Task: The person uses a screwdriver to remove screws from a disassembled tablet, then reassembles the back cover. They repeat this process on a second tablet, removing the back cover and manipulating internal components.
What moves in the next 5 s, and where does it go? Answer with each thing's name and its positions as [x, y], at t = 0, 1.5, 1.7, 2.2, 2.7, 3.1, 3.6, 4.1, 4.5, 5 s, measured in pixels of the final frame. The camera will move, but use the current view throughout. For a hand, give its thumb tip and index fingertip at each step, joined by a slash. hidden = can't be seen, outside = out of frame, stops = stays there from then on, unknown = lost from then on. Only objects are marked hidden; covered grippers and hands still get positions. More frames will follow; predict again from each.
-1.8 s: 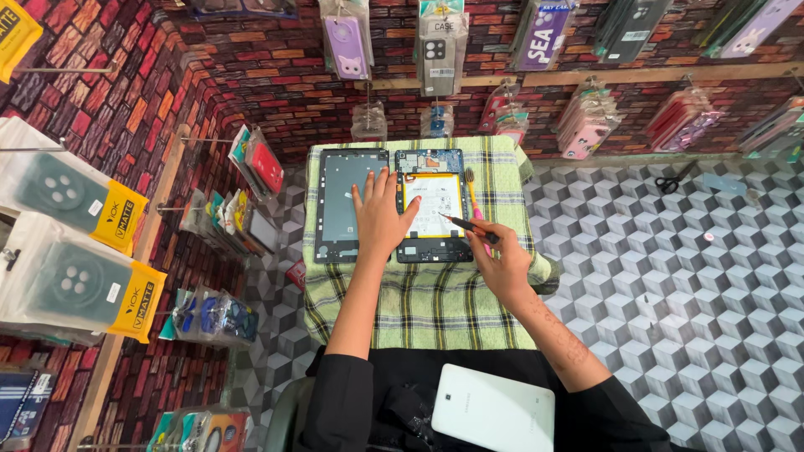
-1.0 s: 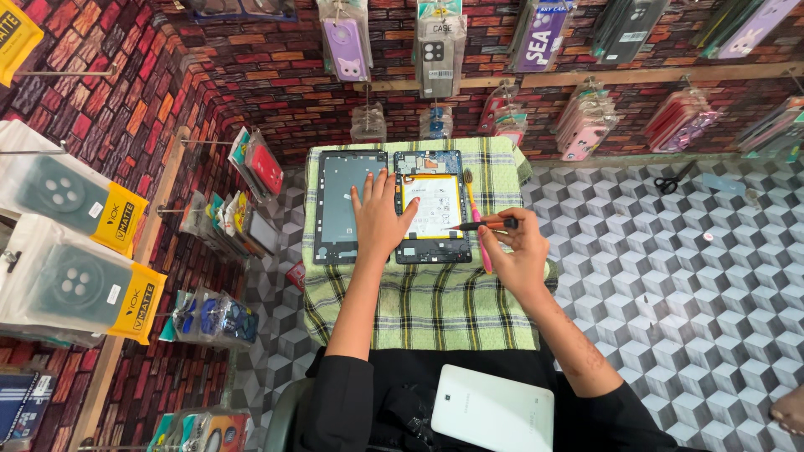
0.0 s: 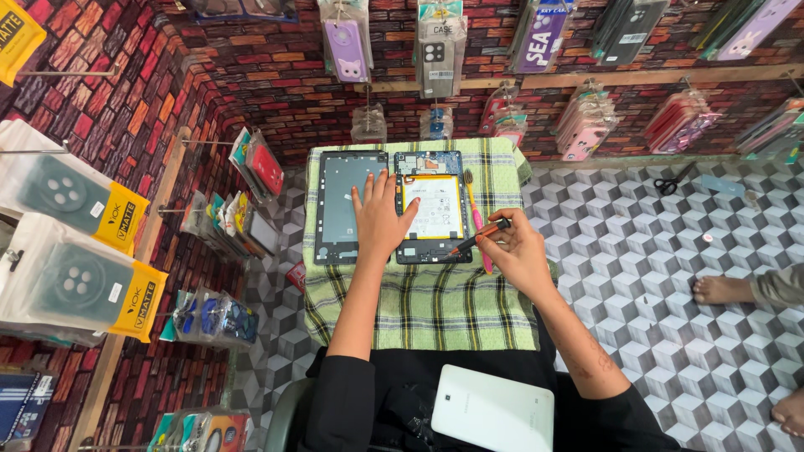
left hand: [416, 201]/[391, 178] [435, 263]/[432, 198] [438, 265]/[433, 197] [439, 267]/[432, 199] [440, 262]/[433, 198] [441, 260]/[432, 198] unknown
right hand: [481, 239]/[491, 219] [479, 240]/[488, 221] [480, 239]/[488, 221] [489, 228]/[514, 205] [480, 240]/[497, 211] [471, 246]/[484, 218] stops

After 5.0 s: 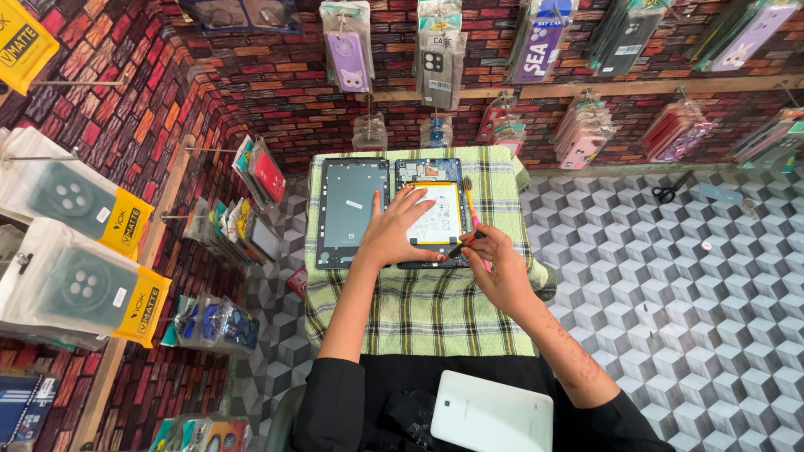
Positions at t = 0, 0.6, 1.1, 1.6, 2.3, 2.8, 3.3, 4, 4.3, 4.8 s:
black and orange screwdriver: [466, 245] [464, 245] [464, 246] [460, 257] [450, 260] [461, 251] stops
right hand: [468, 252]/[482, 228] [467, 255]/[480, 227] [468, 254]/[478, 227] [451, 267]/[462, 248] [455, 267]/[446, 251] [461, 255]/[477, 236] [453, 266]/[454, 251] [459, 260]/[462, 238] [456, 263]/[465, 242] [460, 259]/[471, 241]

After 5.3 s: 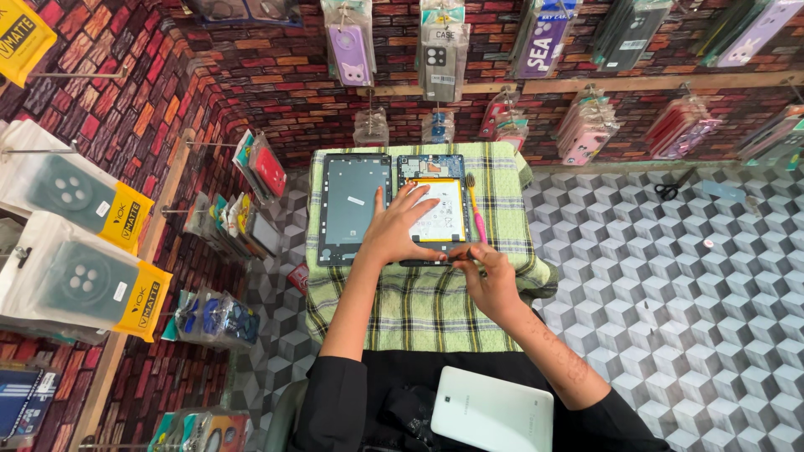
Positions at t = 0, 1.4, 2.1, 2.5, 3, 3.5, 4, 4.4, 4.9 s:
black and orange screwdriver: [461, 255] [458, 255] [459, 252] [443, 274] [459, 256] [464, 255] [474, 254] [474, 256] [503, 241]
left hand: [441, 265]/[437, 203] [443, 263]/[437, 202] [442, 265]/[437, 202] [443, 262]/[437, 202] [442, 261]/[435, 205] [443, 244]/[432, 207] [386, 186]/[381, 172] [367, 247]/[311, 230] [364, 242]/[317, 229]
right hand: [459, 260]/[473, 249] [450, 263]/[463, 254] [460, 255]/[468, 237] [445, 276]/[446, 274] [455, 261]/[469, 248] [454, 266]/[470, 256] [474, 255]/[485, 224] [465, 258]/[466, 238] [482, 259]/[501, 232]

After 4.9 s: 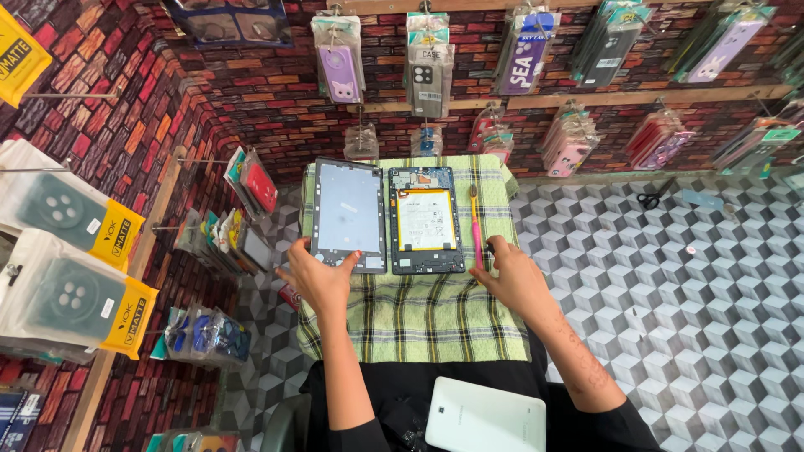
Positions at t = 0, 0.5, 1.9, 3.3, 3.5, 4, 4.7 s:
black and orange screwdriver: [491, 250] [500, 241] [498, 241] [495, 222] [480, 230] [472, 240] [472, 240]
gray tablet back cover: [348, 215] [367, 204] [397, 194] [428, 219] [427, 219] [428, 218] [420, 220]
left hand: [356, 254]/[309, 242] [359, 240]/[340, 219] [402, 259]/[384, 219] [418, 272]/[445, 248] [433, 271]/[443, 249] [427, 240]/[398, 219] [357, 213]/[361, 207]
right hand: [471, 269]/[489, 241] [486, 259]/[497, 231] [484, 257]/[494, 232] [503, 237]/[507, 230] [487, 252]/[486, 243] [453, 284]/[462, 255] [455, 276]/[454, 261]

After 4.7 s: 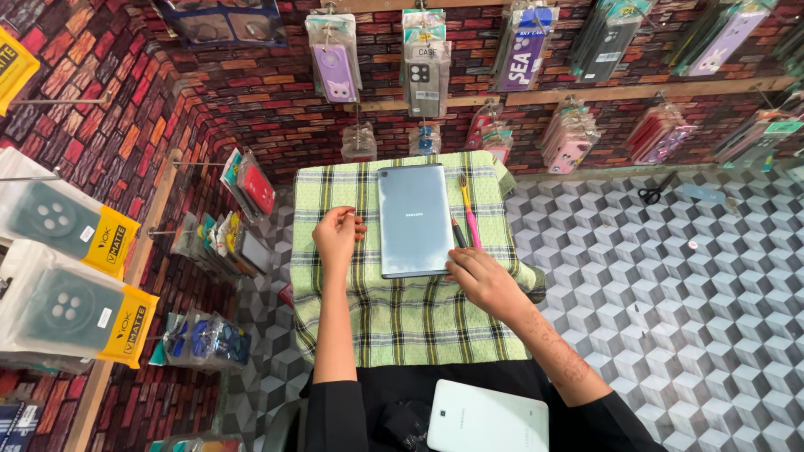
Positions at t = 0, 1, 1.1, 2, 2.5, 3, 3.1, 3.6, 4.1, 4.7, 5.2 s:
gray tablet back cover: [415, 221] [407, 240] [407, 240] [399, 245] [391, 259] [386, 284] [387, 287] [387, 290] [388, 281] [395, 278] [396, 276]
dark tablet body with battery: [415, 221] [407, 240] [407, 240] [399, 245] [391, 258] [386, 284] [387, 287] [387, 290] [388, 281] [395, 278] [396, 276]
left hand: [352, 214]/[356, 208] [386, 223]/[382, 225] [386, 222]/[382, 226] [387, 208]/[371, 233] [379, 214]/[379, 212] [385, 243]/[391, 227] [385, 247]/[392, 232] [388, 247]/[393, 235] [377, 223]/[384, 230] [366, 210]/[364, 237] [368, 209]/[370, 235]
right hand: [452, 277]/[450, 262] [433, 301]/[432, 285] [444, 293]/[429, 278] [438, 295]/[423, 285] [447, 277]/[439, 260] [442, 267]/[433, 261] [440, 266]/[434, 274] [441, 267]/[443, 280] [413, 313]/[404, 297] [411, 325]/[409, 298] [415, 323]/[416, 300]

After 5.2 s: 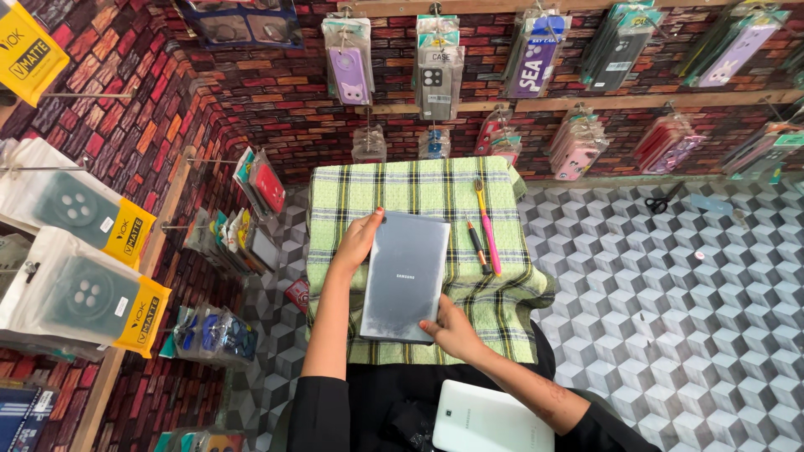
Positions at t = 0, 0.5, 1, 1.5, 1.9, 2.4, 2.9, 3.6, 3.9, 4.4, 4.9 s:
gray tablet back cover: [406, 276] [413, 252] [412, 249] [415, 249] [410, 263] [416, 282] [412, 328] [395, 434] stops
dark tablet body with battery: [406, 276] [413, 252] [412, 249] [415, 249] [410, 263] [416, 282] [412, 328] [395, 434] stops
left hand: [380, 209]/[380, 235] [395, 223]/[391, 205] [391, 220]/[384, 202] [392, 222]/[386, 204] [389, 232]/[384, 217] [387, 225]/[382, 240] [376, 223]/[386, 228] [389, 229]/[395, 228] stops
right hand: [423, 323]/[424, 301] [441, 286]/[435, 284] [429, 297]/[426, 291] [431, 297]/[428, 287] [426, 303]/[419, 305] [425, 313]/[422, 303] [440, 347]/[435, 339] outside/[452, 440] [454, 424]/[441, 371] outside/[430, 383] [453, 381]/[440, 360]

